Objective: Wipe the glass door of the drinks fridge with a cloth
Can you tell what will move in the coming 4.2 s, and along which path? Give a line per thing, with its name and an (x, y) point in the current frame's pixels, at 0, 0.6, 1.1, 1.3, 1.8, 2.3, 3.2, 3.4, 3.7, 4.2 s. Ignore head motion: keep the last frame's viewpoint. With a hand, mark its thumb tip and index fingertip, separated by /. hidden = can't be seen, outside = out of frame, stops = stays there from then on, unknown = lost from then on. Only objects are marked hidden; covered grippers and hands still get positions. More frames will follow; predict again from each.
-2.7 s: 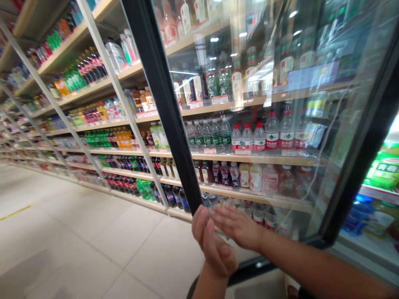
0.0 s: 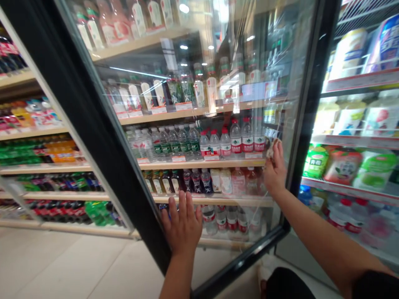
small crumpled beige cloth: (272, 150) (276, 171) (246, 167) (238, 151) (194, 177) (199, 184) (250, 171) (268, 153) (281, 155) (270, 131)
right hand: (267, 164)/(274, 149) (272, 171)/(280, 158) (246, 176)/(247, 161) (237, 171)/(236, 156) (204, 192)/(192, 179) (214, 192)/(200, 183) (252, 177)/(253, 162) (264, 165)/(270, 150) (276, 162)/(283, 149) (266, 146)/(271, 129)

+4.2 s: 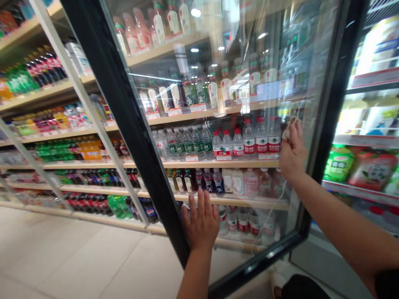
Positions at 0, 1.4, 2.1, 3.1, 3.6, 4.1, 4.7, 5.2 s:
small crumpled beige cloth: (289, 130) (208, 180) (195, 193) (223, 178) (221, 186) (204, 187) (198, 185) (196, 190)
left hand: (214, 204)/(207, 192) (217, 194)/(216, 187) (205, 207)/(204, 194) (226, 190)/(234, 174) (222, 199)/(229, 184) (210, 202)/(214, 187) (208, 203)/(211, 189) (207, 208)/(210, 195)
right hand: (284, 145)/(290, 127) (245, 187)/(246, 173) stops

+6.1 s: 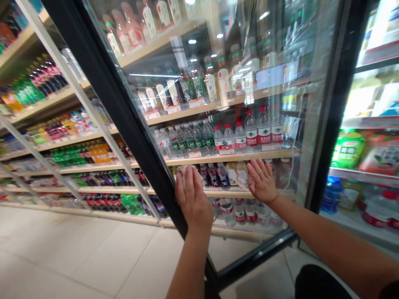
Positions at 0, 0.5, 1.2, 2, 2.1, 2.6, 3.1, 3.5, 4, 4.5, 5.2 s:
small crumpled beige cloth: (185, 173) (203, 170) (230, 171) (236, 150) (233, 160) (218, 157) (213, 157) (216, 154) (217, 131) (243, 127) (256, 130)
left hand: (204, 192)/(203, 175) (215, 188)/(217, 173) (240, 191)/(239, 173) (216, 186)/(207, 173) stops
right hand: (248, 179)/(248, 165) (248, 179)/(248, 165) (249, 185)/(248, 170) (241, 170)/(234, 157) (237, 176)/(233, 162) (224, 173)/(217, 159) (221, 174)/(213, 160) (221, 171)/(215, 155) (225, 158)/(218, 140) (243, 152)/(243, 132) (255, 151)/(258, 131)

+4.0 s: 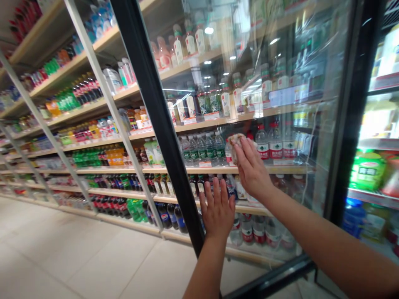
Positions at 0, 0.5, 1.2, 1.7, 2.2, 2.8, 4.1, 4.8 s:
small crumpled beige cloth: (236, 143) (260, 141) (273, 144) (281, 138) (241, 157) (254, 140) (312, 145) (280, 127)
right hand: (241, 169)/(238, 152) (259, 164)/(261, 145) (270, 164)/(275, 145) (275, 160)/(281, 142) (246, 173)/(240, 159) (253, 166)/(253, 148) (303, 151)/(318, 133) (276, 148)/(280, 128)

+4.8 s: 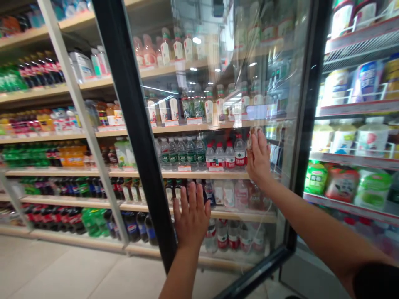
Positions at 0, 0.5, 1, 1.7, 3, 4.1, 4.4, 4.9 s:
small crumpled beige cloth: (253, 138) (219, 158) (197, 167) (204, 154) (222, 160) (278, 136) (284, 140) (252, 137)
right hand: (249, 156)/(253, 139) (224, 174)/(217, 158) (209, 180)/(195, 169) (216, 173)/(203, 160) (225, 173)/(222, 157) (271, 150)/(279, 135) (277, 148)/(286, 135) (248, 153)/(254, 135)

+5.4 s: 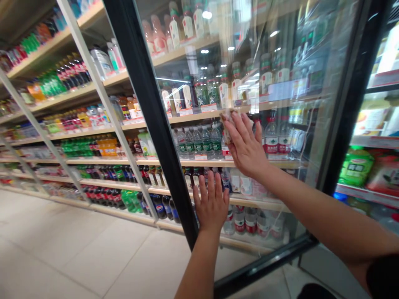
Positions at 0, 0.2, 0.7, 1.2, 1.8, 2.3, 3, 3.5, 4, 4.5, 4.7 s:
small crumpled beige cloth: (229, 122) (215, 152) (221, 142) (260, 123) (289, 126) (305, 136) (316, 103) (277, 114) (234, 137) (201, 164) (207, 165)
left hand: (225, 189)/(218, 175) (225, 189)/(218, 176) (224, 189)/(218, 174) (223, 189)/(218, 175) (225, 190)/(219, 176) (225, 190)/(219, 176) (226, 191)/(220, 177) (227, 191)/(220, 177) (227, 191)/(220, 177) (225, 203)/(218, 194) (235, 207)/(227, 187)
right hand: (231, 148)/(229, 127) (223, 166)/(213, 151) (230, 161)/(222, 145) (256, 146)/(259, 125) (276, 143)/(288, 122) (294, 145)/(307, 128) (302, 117)/(318, 99) (268, 137)/(277, 114) (234, 158)/(234, 139) (213, 180)/(202, 164) (222, 186)/(220, 161)

